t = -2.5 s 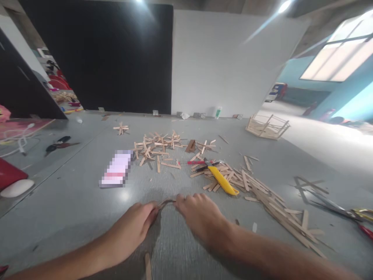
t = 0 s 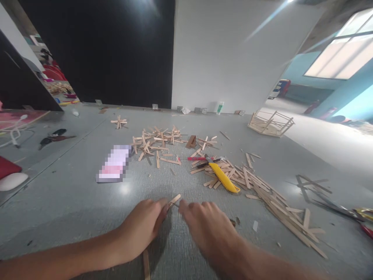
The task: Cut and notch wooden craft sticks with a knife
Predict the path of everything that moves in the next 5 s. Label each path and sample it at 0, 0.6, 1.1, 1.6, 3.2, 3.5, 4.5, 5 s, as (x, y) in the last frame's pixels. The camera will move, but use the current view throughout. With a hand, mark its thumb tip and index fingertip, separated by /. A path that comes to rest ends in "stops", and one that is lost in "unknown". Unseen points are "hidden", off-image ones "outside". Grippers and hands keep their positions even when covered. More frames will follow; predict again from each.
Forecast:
wooden craft stick: (172, 202) (171, 192) (175, 213) (173, 202) (168, 206) (168, 205) (166, 211) (166, 210)
slim yellow craft knife: (181, 208) (181, 199) (182, 203) (184, 209) (190, 195) stops
large yellow and black utility knife: (222, 177) (222, 177) (222, 177) (222, 177) (196, 211) (195, 211) (185, 201) (179, 196)
left hand: (170, 207)/(167, 222) (165, 199)/(165, 213) (156, 217)/(169, 203) (158, 219)/(172, 203) (168, 209)/(157, 229) (169, 209)/(157, 229) (165, 213)/(158, 226) (165, 214)/(158, 228)
right hand: (195, 216)/(187, 215) (194, 211)/(185, 214) (190, 212)/(176, 211) (191, 208)/(177, 209) (198, 214)/(188, 215) (198, 213)/(186, 215) unknown

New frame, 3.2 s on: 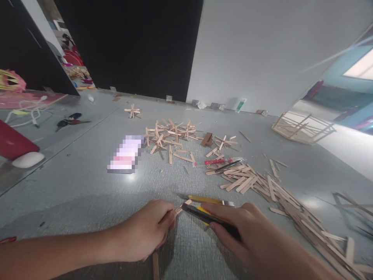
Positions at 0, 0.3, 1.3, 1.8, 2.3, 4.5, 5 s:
large yellow and black utility knife: (213, 219) (213, 220) (202, 206) (197, 200) (198, 213) hidden hidden
left hand: (181, 212)/(168, 233) (182, 212)/(168, 232) (177, 216)/(170, 230) (177, 217)/(169, 232) (178, 215)/(167, 230) (182, 210)/(185, 202) (182, 210)/(186, 202)

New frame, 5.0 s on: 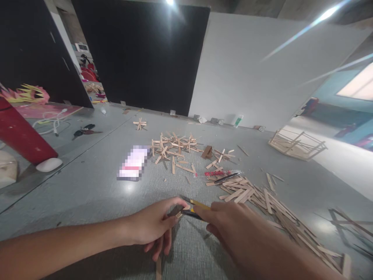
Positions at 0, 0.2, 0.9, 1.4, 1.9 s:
large yellow and black utility knife: hidden (200, 221) (205, 210) (201, 214) (196, 218)

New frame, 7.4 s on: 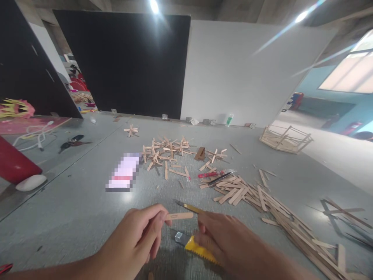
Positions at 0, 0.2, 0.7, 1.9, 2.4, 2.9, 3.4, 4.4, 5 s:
wooden craft stick: (176, 216) (175, 207) (176, 210) (173, 226) (174, 219) (174, 219) (174, 218) (175, 219) (176, 226)
slim yellow craft knife: (195, 209) (195, 209) (201, 216) (197, 216) (195, 217) (196, 199) stops
large yellow and black utility knife: (201, 249) (205, 245) (261, 203) (247, 214) (247, 214) (247, 214) (247, 214) (230, 196) (202, 225)
left hand: (167, 211)/(163, 238) (166, 205)/(166, 228) (164, 205)/(165, 229) (166, 218)/(156, 233) (165, 214)/(155, 229) (167, 215)/(156, 229) (167, 214)/(154, 227) (168, 213)/(154, 226) (170, 222)/(154, 238)
right hand: (202, 236)/(207, 244) (222, 255)/(208, 245) (225, 213)/(217, 212) (200, 222)/(195, 225) (199, 223)/(191, 220) (246, 195)/(237, 199) (251, 191)/(239, 193) (234, 200)/(230, 203) (204, 226)/(199, 232)

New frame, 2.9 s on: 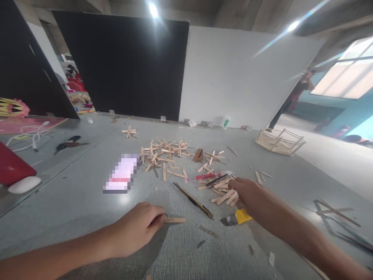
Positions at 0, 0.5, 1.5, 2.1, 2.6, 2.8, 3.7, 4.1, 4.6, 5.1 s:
wooden craft stick: (173, 220) (172, 220) (173, 220) (174, 228) (175, 227) (173, 226) (172, 217) (173, 216) (169, 220) (172, 218)
large yellow and black utility knife: (241, 216) (241, 216) (227, 197) (200, 225) (198, 226) (199, 225) (200, 232) (204, 228) (197, 228) (200, 232)
left hand: (165, 216)/(154, 231) (166, 216)/(152, 229) (166, 214)/(152, 227) (168, 223)/(152, 240) (169, 222)/(153, 239) (169, 223)/(156, 241) (163, 224)/(161, 237) (161, 237)/(167, 232) (169, 219)/(159, 239) (169, 221)/(163, 232)
right hand: (243, 196)/(234, 200) (247, 192)/(236, 194) (231, 201)/(227, 204) (202, 227)/(197, 233) (201, 228)/(194, 233) (200, 229)/(193, 228) (202, 237)/(188, 226) (207, 235)/(193, 224) (203, 232)/(186, 222) (205, 236)/(186, 225)

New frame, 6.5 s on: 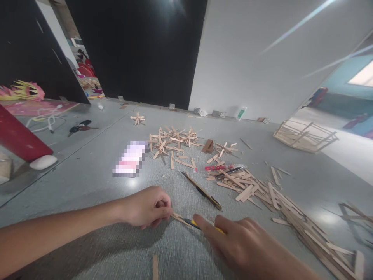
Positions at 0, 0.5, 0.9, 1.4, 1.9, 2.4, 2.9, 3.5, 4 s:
large yellow and black utility knife: (213, 229) (206, 225) (216, 213) (203, 224) (206, 227) (204, 223) (203, 224) (203, 222) (203, 219)
right hand: (222, 236)/(194, 219) (218, 240)/(193, 225) (217, 219)/(203, 217) (218, 232)/(195, 221) (220, 244)/(192, 220) (219, 233)/(195, 216) (217, 231)/(194, 219) (217, 230)/(196, 219) (215, 226)/(196, 217)

